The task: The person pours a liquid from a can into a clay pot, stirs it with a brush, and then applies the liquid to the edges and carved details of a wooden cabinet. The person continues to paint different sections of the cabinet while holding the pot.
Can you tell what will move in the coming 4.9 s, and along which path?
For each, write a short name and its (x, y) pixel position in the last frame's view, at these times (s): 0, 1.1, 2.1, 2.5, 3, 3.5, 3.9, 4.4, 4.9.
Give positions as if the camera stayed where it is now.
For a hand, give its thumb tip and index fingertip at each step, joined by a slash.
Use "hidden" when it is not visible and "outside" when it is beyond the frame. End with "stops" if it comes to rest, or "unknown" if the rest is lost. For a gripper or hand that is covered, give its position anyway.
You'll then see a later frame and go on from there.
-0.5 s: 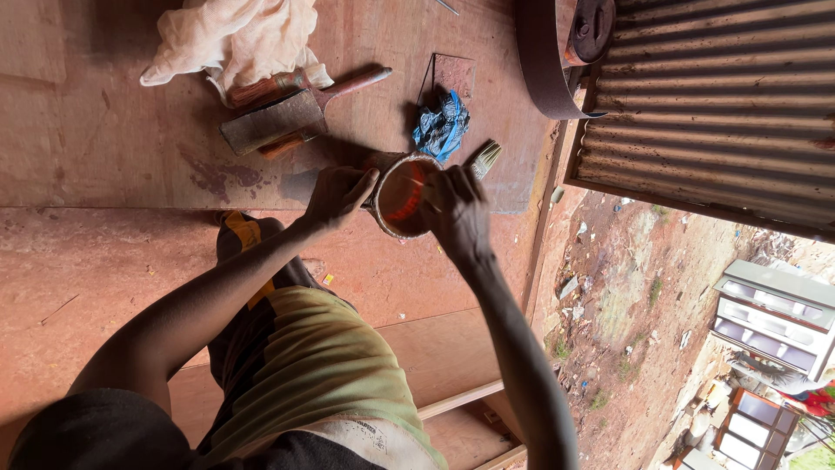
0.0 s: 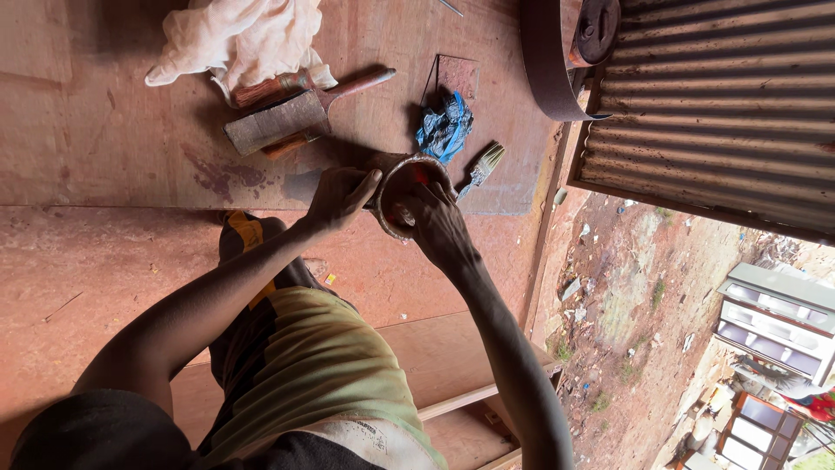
right hand: (402, 224)/(399, 197) (413, 213)/(413, 198) (412, 205)/(405, 175) (417, 212)/(412, 179) (441, 209)/(444, 200) (409, 204)/(403, 181) (419, 200)/(417, 189) (416, 207)/(412, 179) (437, 195)/(435, 192)

